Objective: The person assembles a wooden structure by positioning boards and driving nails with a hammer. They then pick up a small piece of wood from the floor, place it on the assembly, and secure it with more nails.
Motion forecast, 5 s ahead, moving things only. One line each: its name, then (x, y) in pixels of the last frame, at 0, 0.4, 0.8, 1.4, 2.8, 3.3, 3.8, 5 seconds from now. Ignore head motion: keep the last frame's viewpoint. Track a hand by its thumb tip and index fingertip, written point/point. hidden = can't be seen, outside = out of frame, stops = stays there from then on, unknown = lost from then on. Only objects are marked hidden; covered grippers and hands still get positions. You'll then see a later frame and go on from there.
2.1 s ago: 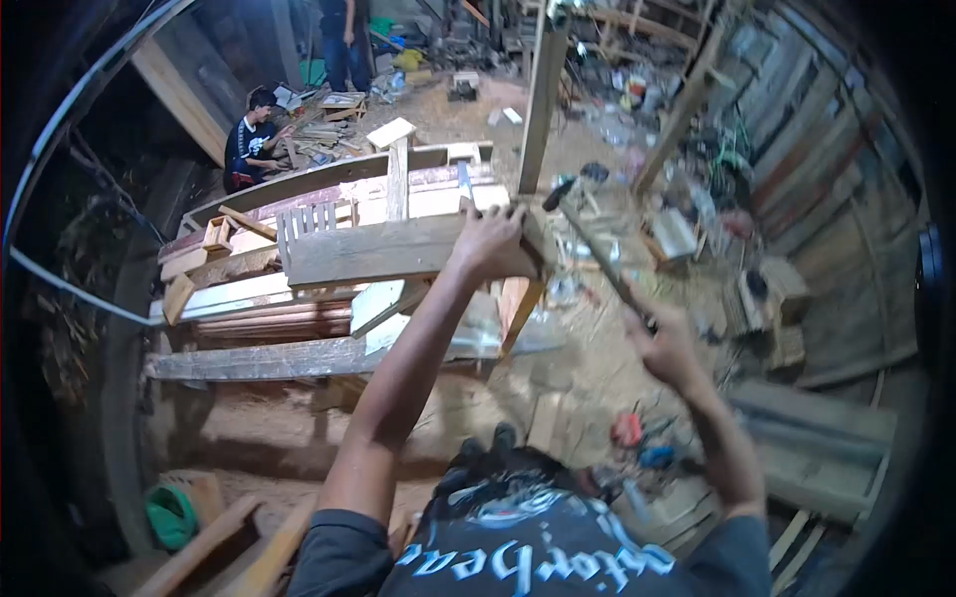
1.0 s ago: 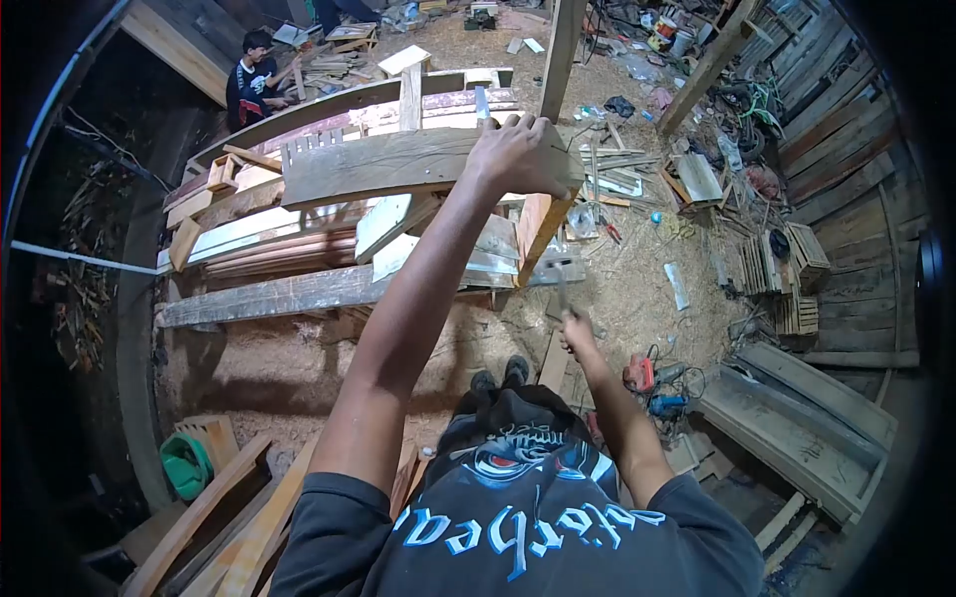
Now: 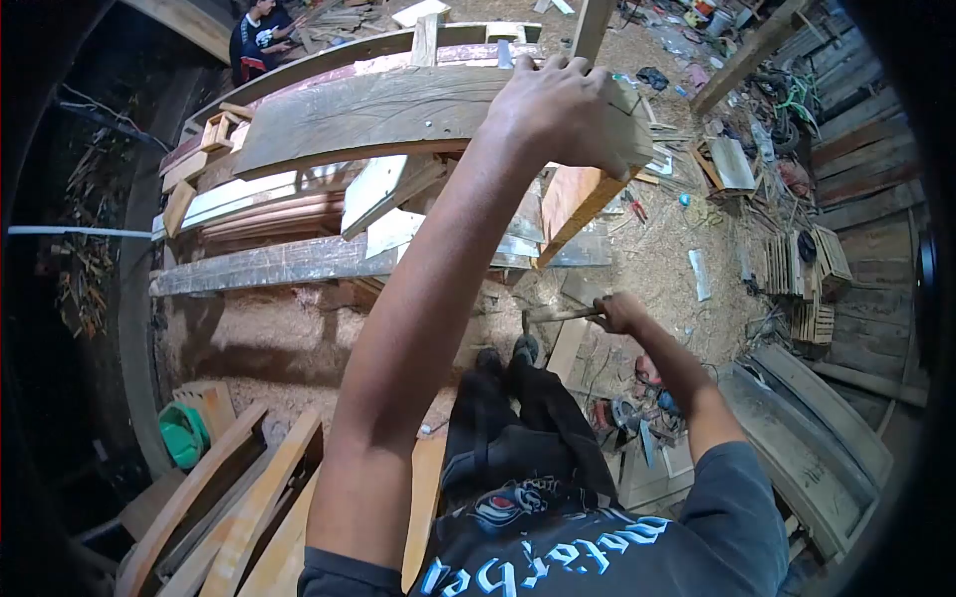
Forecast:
hammer with wooden handle: (563, 315) (565, 275) (566, 287) (621, 285) (715, 168) (764, 176) (742, 181) (825, 142)
left hand: (613, 179)/(599, 81) (611, 182)/(594, 84) (613, 174)/(597, 82) (610, 170)/(592, 82) (613, 173)/(593, 77) (610, 173)/(577, 80) stops
right hand: (591, 316)/(602, 309) (592, 284)/(600, 278) (591, 285)/(596, 278) (634, 315)/(652, 318) (707, 231)/(695, 242) (775, 277)/(775, 242) (775, 278)/(766, 250) (819, 250)/(818, 218)

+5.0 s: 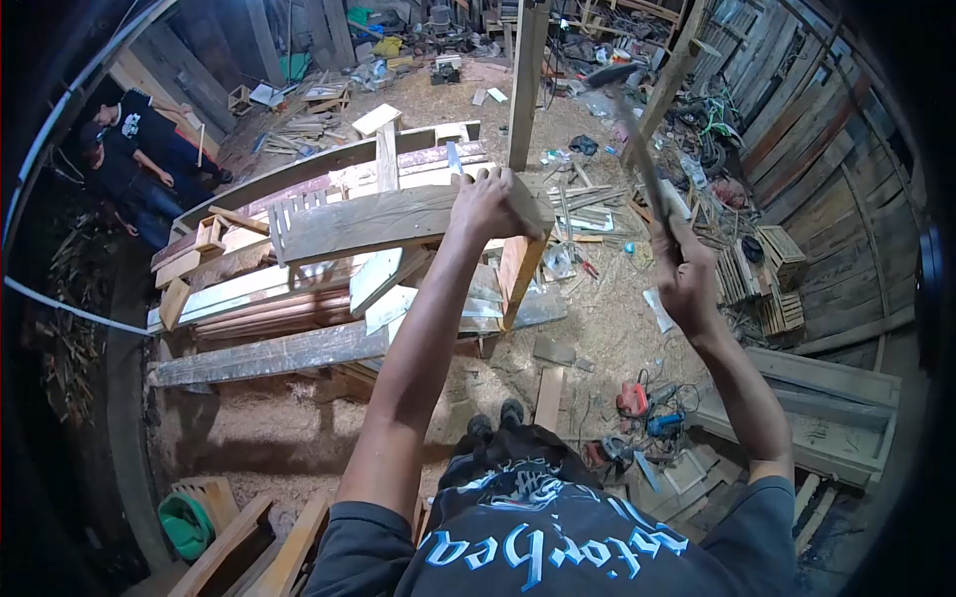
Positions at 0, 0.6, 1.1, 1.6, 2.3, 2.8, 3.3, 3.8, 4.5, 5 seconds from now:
hammer with wooden handle: (644, 167) (628, 236) (615, 190) (575, 205) (577, 201) (579, 189) (582, 189) (577, 183) (536, 199) (475, 205)
left hand: (531, 242)/(500, 181) (533, 240)/(502, 181) (532, 223)/(503, 156) (335, 231)/(286, 218) (322, 267)/(290, 249) (304, 263)/(292, 250) (301, 266)/(286, 252) (303, 254)/(287, 243) (321, 265)/(295, 243) (373, 264)/(354, 237)
right hand: (656, 231)/(655, 213) (631, 265)/(631, 241) (613, 243)/(629, 246) (551, 217)/(553, 226) (536, 224)/(553, 235) (540, 225)/(560, 228) (546, 221)/(565, 227) (540, 211)/(559, 220) (533, 247)/(542, 249) (503, 249)/(510, 245)

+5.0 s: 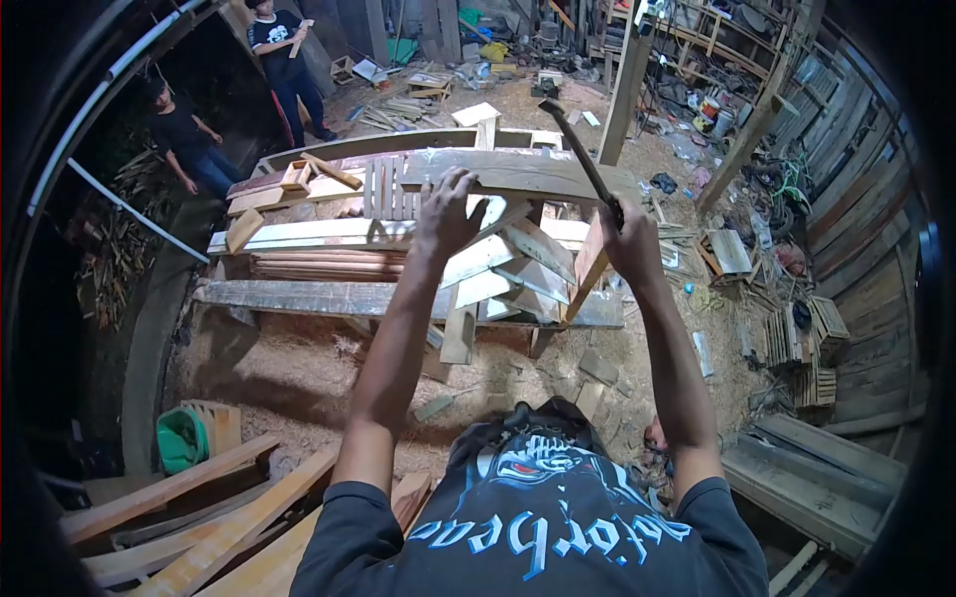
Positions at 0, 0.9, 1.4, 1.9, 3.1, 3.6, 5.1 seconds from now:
hammer with wooden handle: (587, 164) (665, 254) (723, 287) (717, 251) (612, 278) (613, 278) (702, 230)
left hand: (484, 201)/(473, 175) (590, 265)/(592, 255) (668, 293)/(668, 289) (691, 267)/(689, 267) (614, 287)/(612, 285) (613, 289)/(613, 288) (702, 265)/(699, 265)
right hand: (603, 203)/(608, 204) (639, 270)/(634, 295) (715, 299)/(711, 306) (715, 263)/(715, 270) (621, 288)/(620, 284) (621, 286)/(619, 282) (710, 248)/(709, 251)

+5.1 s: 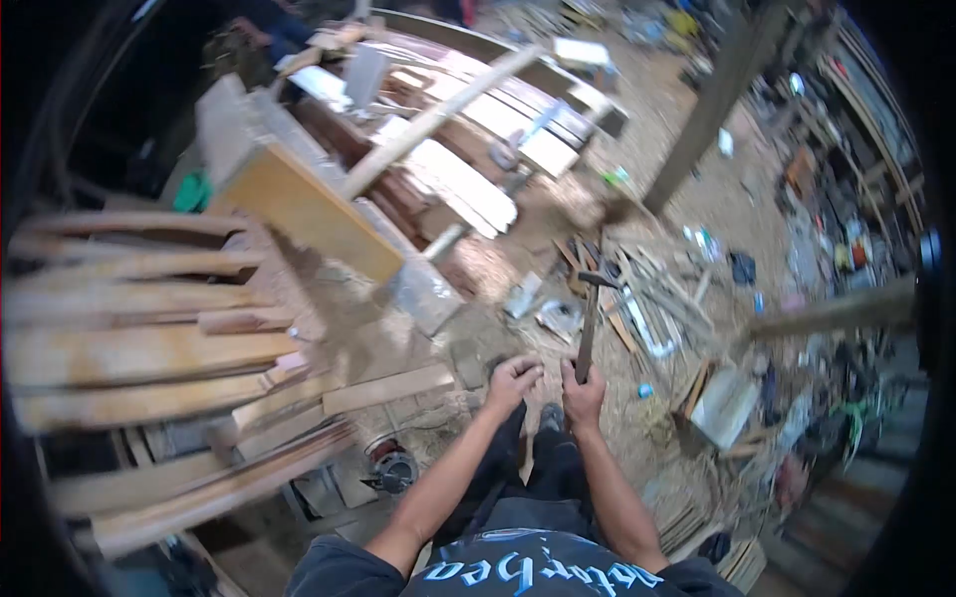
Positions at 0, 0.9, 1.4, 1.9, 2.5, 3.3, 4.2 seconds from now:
hammer with wooden handle: (589, 328) (182, 225) (160, 143) (198, 94) (206, 103) (221, 108) (212, 112)
curved wooden board with upright side panel: (232, 131) (232, 131) (232, 131) (231, 119) (249, 117) stops
small metal nail: hidden hidden (162, 151) (213, 107) hidden hidden (226, 109)
left hand: (541, 369)/(542, 365) (175, 317)/(176, 311) (159, 156)/(165, 149) (208, 111)/(217, 105) (219, 102)/(226, 100) (215, 110)/(224, 108) (221, 113)/(231, 106)
right hand: (564, 362)/(565, 365) (187, 277)/(199, 270) (158, 181)/(169, 178) (189, 122)/(201, 121) (201, 137)/(214, 141) (212, 136)/(230, 139) (203, 132)/(221, 134)

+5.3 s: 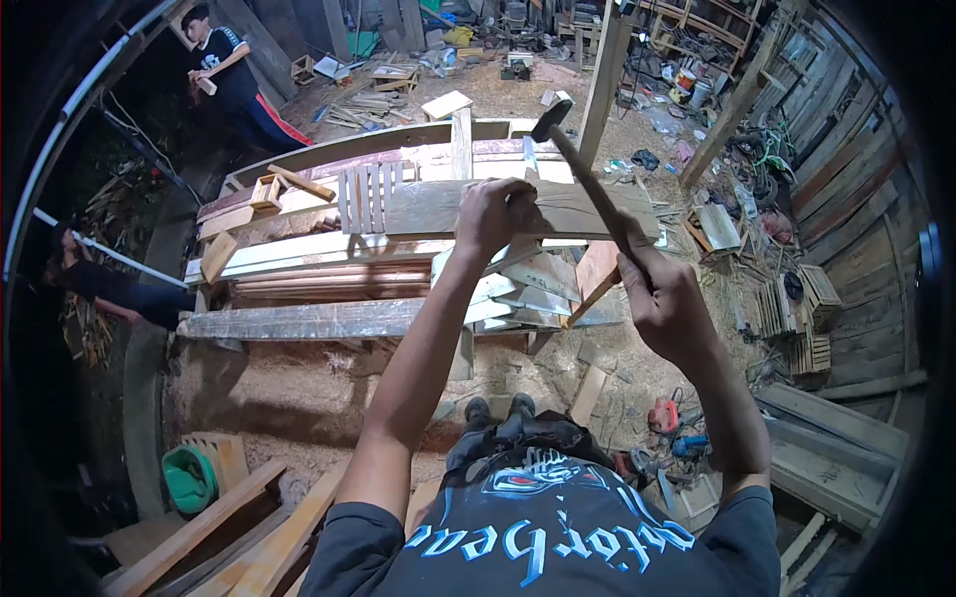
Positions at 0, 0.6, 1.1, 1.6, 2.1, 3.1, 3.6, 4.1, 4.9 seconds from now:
hammer with wooden handle: (600, 199) (593, 221) (600, 197) (592, 196) (611, 188) (587, 211) (583, 208) (589, 206) (580, 210)
left hand: (531, 193)/(528, 187) (530, 198)/(530, 192) (527, 196)/(525, 189) (530, 194)/(526, 190) (526, 193)/(523, 187) (524, 201)/(527, 194) (546, 246)/(515, 177) (547, 248)/(512, 182) (539, 240)/(513, 162)
right hand: (624, 265)/(624, 214) (625, 275)/(622, 230) (626, 261)/(624, 211) (622, 263)/(618, 214) (637, 251)/(635, 213) (636, 274)/(617, 220) (627, 277)/(612, 224) (637, 271)/(625, 216) (625, 273)/(610, 221)

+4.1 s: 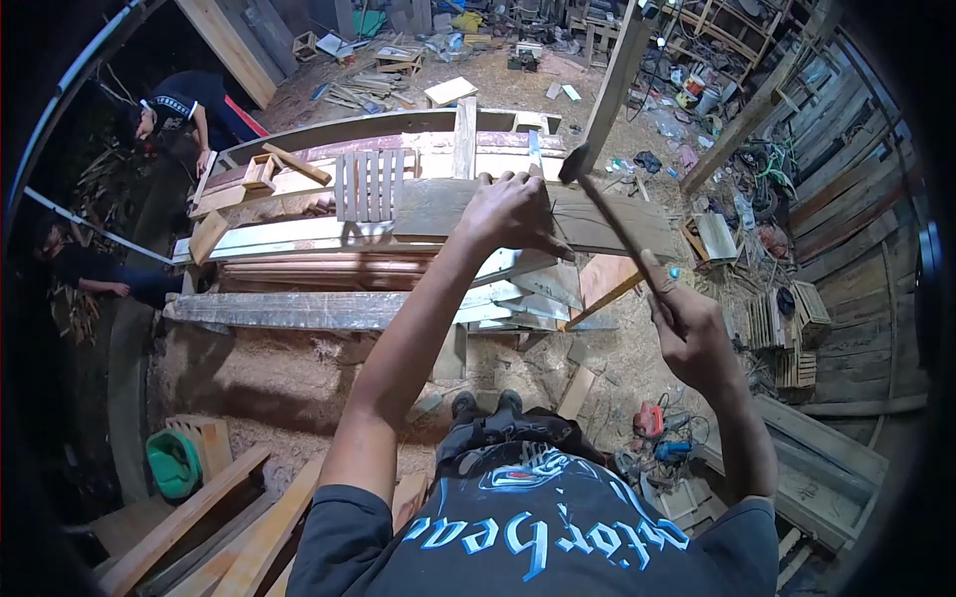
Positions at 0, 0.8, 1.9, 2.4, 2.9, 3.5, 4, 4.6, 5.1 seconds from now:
hammer with wooden handle: (618, 231) (609, 235) (637, 225) (603, 249) (634, 225) (605, 255) stops
left hand: (563, 264)/(529, 188) (555, 255)/(532, 167) (546, 257)/(510, 192) stops
right hand: (660, 303)/(655, 247) (648, 305)/(641, 251) (657, 311)/(653, 248) (643, 324)/(628, 268) (655, 315)/(650, 258) (641, 326)/(629, 273) (632, 328)/(623, 276) (636, 332)/(625, 274) (639, 326)/(633, 271)

